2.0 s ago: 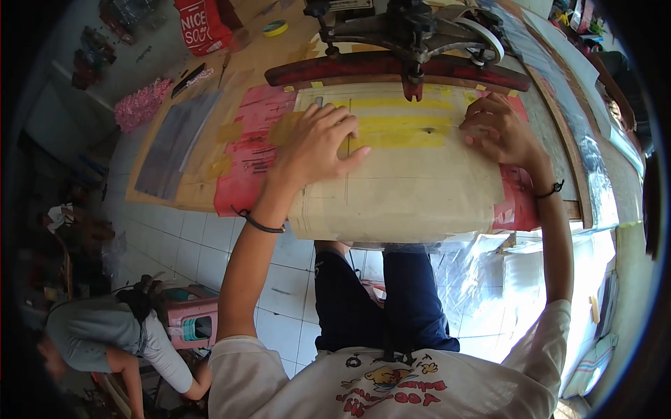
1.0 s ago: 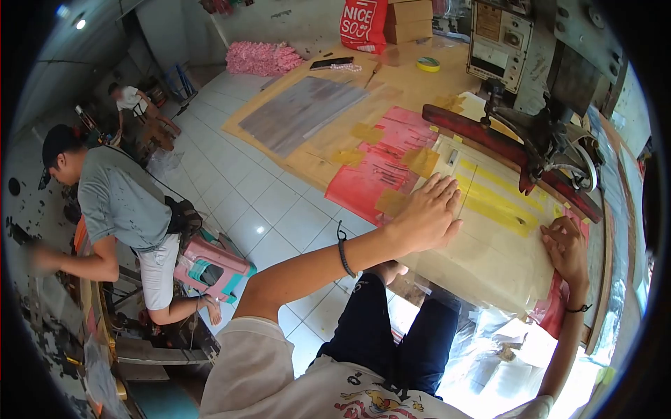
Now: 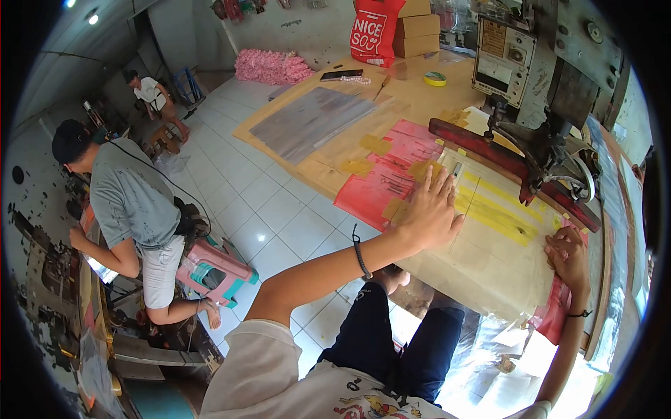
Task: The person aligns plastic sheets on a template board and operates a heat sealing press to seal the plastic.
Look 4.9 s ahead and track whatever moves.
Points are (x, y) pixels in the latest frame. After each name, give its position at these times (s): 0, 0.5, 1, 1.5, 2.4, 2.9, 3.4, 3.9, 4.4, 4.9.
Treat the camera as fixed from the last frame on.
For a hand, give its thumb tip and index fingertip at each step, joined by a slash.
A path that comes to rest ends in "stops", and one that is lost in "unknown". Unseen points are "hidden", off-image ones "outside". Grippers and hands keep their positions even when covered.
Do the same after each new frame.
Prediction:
left hand: (460, 216)/(451, 184) (460, 209)/(452, 181) (462, 207)/(455, 183) (467, 200)/(466, 175) (470, 193)/(470, 172) (476, 190)/(474, 166) (479, 184)/(474, 160) (477, 182)/(473, 161) stops
right hand: (552, 251)/(552, 239) (556, 249)/(554, 237) (555, 247)/(558, 239) (554, 247)/(559, 235) (549, 241)/(549, 223) (546, 229)/(548, 213) (546, 228)/(549, 210) (546, 227)/(547, 210) (550, 224)/(550, 209) (547, 227)/(551, 213)

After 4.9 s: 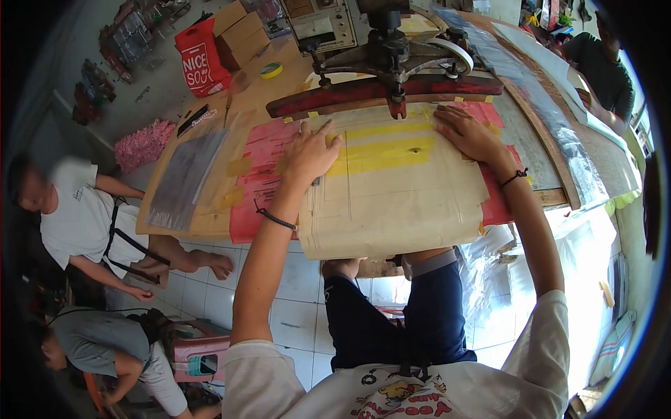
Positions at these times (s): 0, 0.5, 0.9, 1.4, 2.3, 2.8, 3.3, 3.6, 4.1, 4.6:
left hand: (338, 138)/(328, 120) (337, 139)/(325, 119) (331, 139)/(328, 123) (332, 141)/(326, 131) (326, 137)/(324, 121) (326, 138)/(322, 123) (325, 139)/(324, 124) (326, 138)/(327, 129) (338, 143)/(329, 143) (343, 147)/(328, 154)
right hand: (440, 128)/(438, 113) (445, 126)/(441, 115) (446, 130)/(443, 116) (445, 133)/(441, 118) (443, 134)/(443, 113) (440, 134)/(440, 114) (443, 133)/(441, 116) (445, 134)/(442, 118) (484, 144)/(476, 134) (537, 158)/(541, 142)

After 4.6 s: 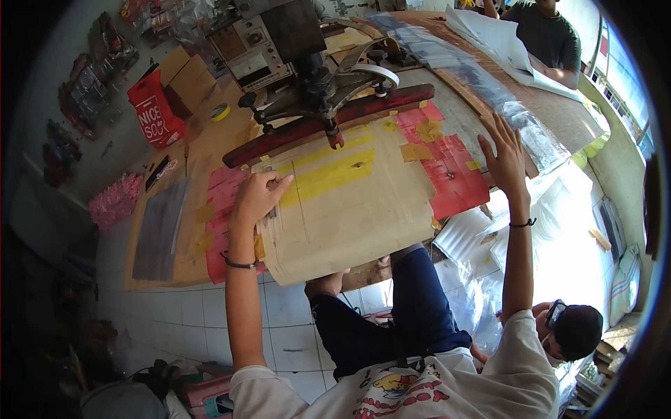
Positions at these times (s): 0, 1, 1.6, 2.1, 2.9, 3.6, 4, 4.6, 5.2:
left hand: (290, 178)/(279, 187) (324, 274)/(290, 255) (379, 318)/(373, 309) (380, 317)/(375, 311) (381, 318)/(376, 311) (382, 317)/(376, 312) (382, 318)/(377, 314) (387, 318)/(385, 313) (391, 318)/(388, 312)
right hand: (480, 142)/(482, 125) (484, 143)/(482, 141) (494, 171)/(485, 163) (494, 171)/(484, 163) (494, 175)/(486, 166) (494, 174)/(486, 166) (494, 175)/(485, 167) (496, 182)/(485, 170) (497, 184)/(488, 167)

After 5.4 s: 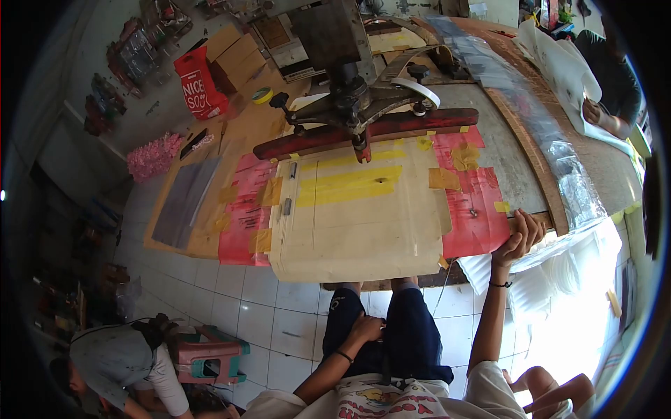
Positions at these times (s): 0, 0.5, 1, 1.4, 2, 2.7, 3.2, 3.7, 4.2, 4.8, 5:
clear plastic sheet: (359, 220) (359, 220) (353, 220) (350, 223) (355, 225) (379, 249) (211, 240) (137, 304) (129, 296) (367, 334) (428, 368)
left hand: (385, 330)/(385, 325) (328, 325)/(342, 322) (313, 204)/(310, 180) (314, 204)/(311, 180) (315, 199)/(309, 176) (346, 223)/(337, 188) (154, 236)/(166, 236) (101, 283)/(106, 283) (106, 263)/(106, 268) (343, 341)/(343, 335) (389, 331)/(401, 335)
right hand: (520, 234)/(517, 211) (514, 215)/(502, 209) (376, 204)/(379, 175) (376, 206)/(381, 176) (341, 233)/(354, 195) (403, 272)/(403, 265) (366, 295)/(359, 295) (341, 321)/(340, 313) (344, 311)/(344, 304) (352, 302)/(344, 288) (450, 288)/(408, 284)

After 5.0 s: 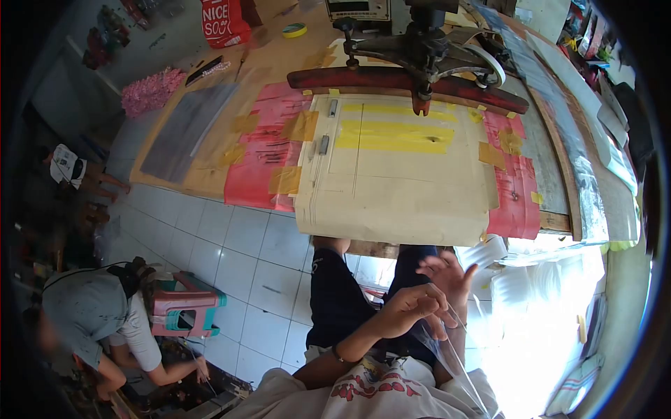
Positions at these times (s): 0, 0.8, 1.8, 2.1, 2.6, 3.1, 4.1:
clear plastic sheet: (453, 346) (451, 307) (498, 297) (467, 301) hidden hidden hidden
left hand: (430, 303)/(439, 308) (385, 281)/(399, 276) (394, 315)/(396, 309) (361, 311)/(361, 307) (329, 314)/(330, 310) (332, 349)/(333, 353) (327, 335)/(328, 340)
right hand: (477, 266)/(438, 255) (544, 296)/(516, 275) (547, 302)/(549, 294) (481, 307)/(482, 305) (435, 322)/(434, 322) (420, 286)/(419, 286) (396, 254)/(397, 255)

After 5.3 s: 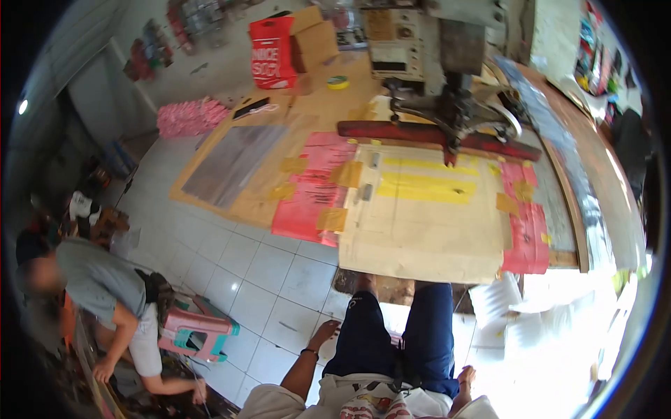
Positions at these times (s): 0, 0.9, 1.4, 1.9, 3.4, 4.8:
clear plastic sheet: hidden (472, 338) (459, 340) (453, 356) (476, 350) hidden
left hand: (338, 325)/(342, 325) (345, 345)/(346, 348) (338, 318)/(342, 318) (385, 322)/(379, 305) (392, 311)/(386, 306) (393, 302)/(388, 300)
right hand: (465, 368)/(462, 370) (484, 353)/(483, 350) (467, 358)/(467, 356) (463, 364)/(465, 362) (484, 353)/(478, 362) unknown

